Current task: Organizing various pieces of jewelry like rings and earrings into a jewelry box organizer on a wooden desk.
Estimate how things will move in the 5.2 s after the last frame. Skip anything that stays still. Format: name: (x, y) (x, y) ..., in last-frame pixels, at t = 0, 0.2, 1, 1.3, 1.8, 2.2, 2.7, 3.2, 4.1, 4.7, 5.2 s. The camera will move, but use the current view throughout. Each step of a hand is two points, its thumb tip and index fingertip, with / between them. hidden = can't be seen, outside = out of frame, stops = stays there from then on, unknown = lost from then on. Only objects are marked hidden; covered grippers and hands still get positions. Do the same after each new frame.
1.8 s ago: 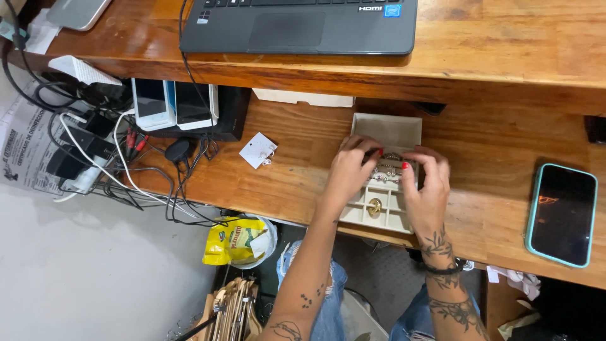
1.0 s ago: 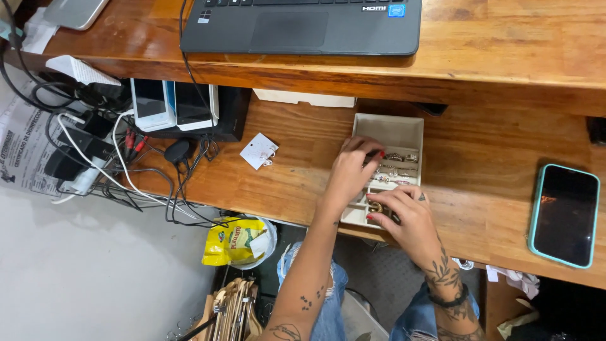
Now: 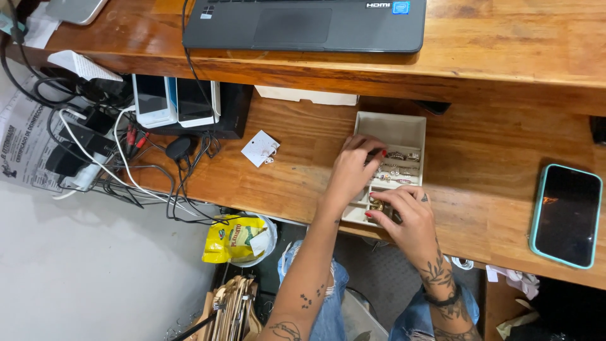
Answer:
chunky gold ring: (376, 204) (376, 204) (376, 204) (376, 204) (376, 204) (376, 204) (380, 204) (380, 204) (380, 204) (381, 204) (391, 204)
right hand: (369, 210)/(371, 196) (369, 210)/(372, 196) (369, 209)/(373, 196) (369, 209)/(373, 197) (370, 207)/(373, 196) (371, 207)/(374, 196) (373, 206)/(374, 197) (373, 206)/(375, 200) (374, 205)/(374, 199) (374, 205)/(376, 198) (384, 204)/(388, 199)

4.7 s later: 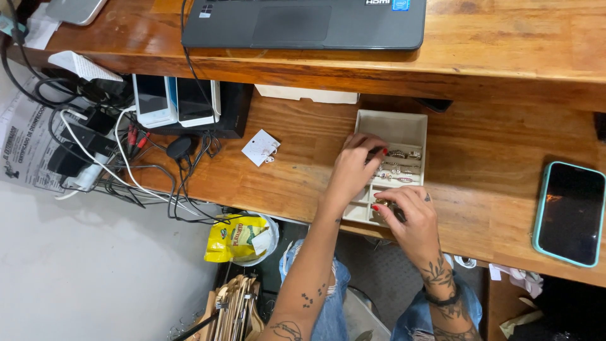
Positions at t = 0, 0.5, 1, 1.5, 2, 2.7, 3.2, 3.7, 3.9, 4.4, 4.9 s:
chunky gold ring: (382, 203) (392, 203) (450, 192) (455, 195) (467, 195) stops
thin ring with pink stone: (405, 179) (405, 179) (405, 179) (405, 179) (406, 178) (406, 175) (456, 167) (458, 168) stops
silver ring with large stone: hidden hidden hidden hidden hidden hidden (357, 169) (363, 170) (362, 170) (362, 170) (334, 149)
left hand: (383, 153)/(388, 144) (383, 154)/(387, 145) (378, 152)/(384, 146) (377, 150)/(382, 144) (396, 185)/(388, 175) (392, 182)/(389, 174) (363, 176)/(358, 167) (366, 177)/(361, 171) (363, 176)/(359, 172) (360, 175)/(360, 171) (334, 147)/(333, 143)
right hand: (375, 204)/(376, 197) (385, 203)/(389, 198) (443, 194)/(456, 195) (444, 187)/(452, 185) (401, 176)/(404, 175) (406, 170)/(409, 172) (464, 159)/(464, 156) (397, 172)/(398, 167) (394, 175)/(393, 171) (392, 179)/(392, 176) (397, 175)/(396, 173)

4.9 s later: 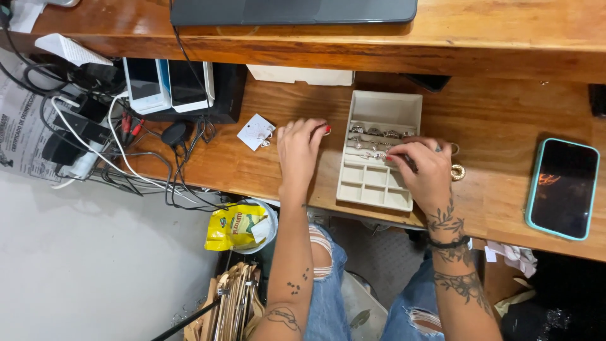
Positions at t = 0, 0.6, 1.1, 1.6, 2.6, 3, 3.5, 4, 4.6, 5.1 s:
silver ring with clear stone: (378, 156) (377, 158) (378, 157) (436, 130) hidden hidden hidden hidden hidden hidden
thin ring with small stone: hidden hidden hidden hidden hidden hidden hidden (355, 143) (359, 146) (338, 119)
left hand: (327, 129)/(326, 125) (371, 165)/(370, 157) (373, 164)/(372, 160) (372, 162)/(367, 155) (368, 160)/(366, 157) (367, 159)/(365, 156) (354, 140)/(351, 138) (328, 128)/(318, 122) (364, 151)/(356, 146) (343, 131)/(334, 129)
right hand: (390, 155)/(389, 154) (384, 162)/(383, 152) (385, 160)/(383, 154) (435, 142)/(443, 137) (433, 136)/(443, 132) (433, 136)/(442, 132) (433, 136)/(443, 132) (422, 137)/(423, 133) (394, 152)/(398, 147) (390, 150)/(397, 147)

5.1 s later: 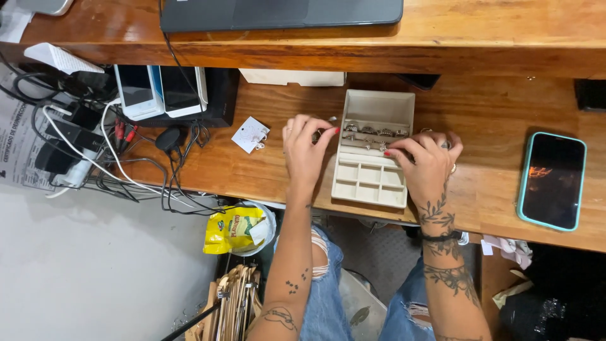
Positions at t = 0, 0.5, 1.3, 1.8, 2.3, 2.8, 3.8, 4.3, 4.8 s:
slim silver ring: (383, 147) (383, 147) (383, 147) (381, 150) (416, 130) hidden hidden hidden hidden
thin silver band ring: hidden hidden hidden hidden hidden hidden (362, 142) (302, 132) (301, 132)
left hand: (338, 131)/(329, 130) (330, 135)/(325, 134) (364, 147)/(361, 142) (368, 152)/(365, 142) (367, 150)/(368, 148) (369, 152)/(360, 144) (366, 147)/(363, 143) (307, 128)/(298, 131) (354, 142)/(348, 134)
right hand: (385, 148)/(391, 145) (392, 145)/(392, 144) (416, 135)/(420, 132) (381, 152)/(381, 146) (419, 131)/(424, 131) (419, 141)/(425, 139) (399, 138)/(406, 137) (425, 133)/(430, 137) (393, 146)/(398, 134)

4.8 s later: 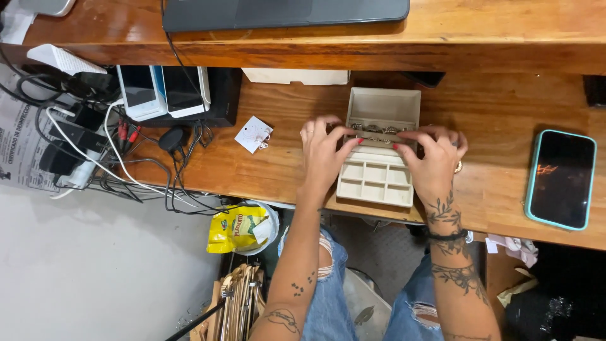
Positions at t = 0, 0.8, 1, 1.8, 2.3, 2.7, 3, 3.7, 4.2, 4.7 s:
silver ring with white stone: (394, 141) (448, 131) (462, 135) (465, 140) stops
small silver gem ring: hidden hidden hidden hidden (385, 142) (385, 142) (385, 142) (385, 142) (387, 142) (470, 141)
left hand: (358, 141)/(352, 134) (358, 142)/(350, 135) (357, 142)/(351, 136) (360, 138)/(353, 136) (337, 125)/(329, 123) (335, 132)/(330, 128) (341, 146)/(336, 141) (374, 130)/(370, 126) (373, 145)/(370, 136) (373, 136)/(369, 134)
right hand: (397, 144)/(402, 132) (448, 130)/(449, 127) (465, 136)/(465, 133) (404, 139)/(407, 136) (406, 140)/(404, 136) (406, 140)/(404, 136) (406, 139)/(405, 136) (410, 137)/(412, 132) (391, 144)/(391, 139) (476, 141)/(478, 139)

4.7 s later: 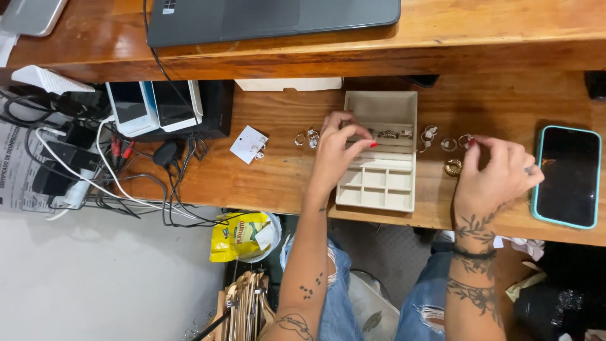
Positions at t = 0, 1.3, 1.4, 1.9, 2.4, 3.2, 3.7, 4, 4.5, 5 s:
ornate dark silver ring: hidden (356, 134) (356, 133) (310, 130) (313, 127) hidden hidden hidden hidden hidden
ornate silver ring: (406, 134) (402, 135) (401, 136) (436, 129) hidden hidden hidden (447, 132) stops
patterned dark silver ring: (371, 133) (371, 133) (371, 133) (371, 133) (375, 135) (324, 123) hidden hidden hidden hidden
wide textured silver ring: (388, 134) (388, 134) (388, 134) (388, 134) (387, 137) (424, 122) (430, 125) stops
left hand: (372, 142)/(367, 140) (358, 135)/(360, 132) (356, 135)/(359, 133) (317, 130)/(315, 125) (376, 136)/(374, 125) (327, 126)/(324, 117) (331, 122)/(330, 116) (330, 123)/(330, 118) (338, 126)/(341, 124) (344, 128)/(343, 122)
right hand: (478, 142)/(480, 140) (403, 137)/(404, 130) (401, 135)/(402, 130) (442, 132)/(436, 122) (384, 138)/(386, 123) (429, 123)/(444, 126) (451, 129)/(443, 122) (458, 170)/(452, 165) (499, 148)/(487, 144) (491, 139)/(482, 142)

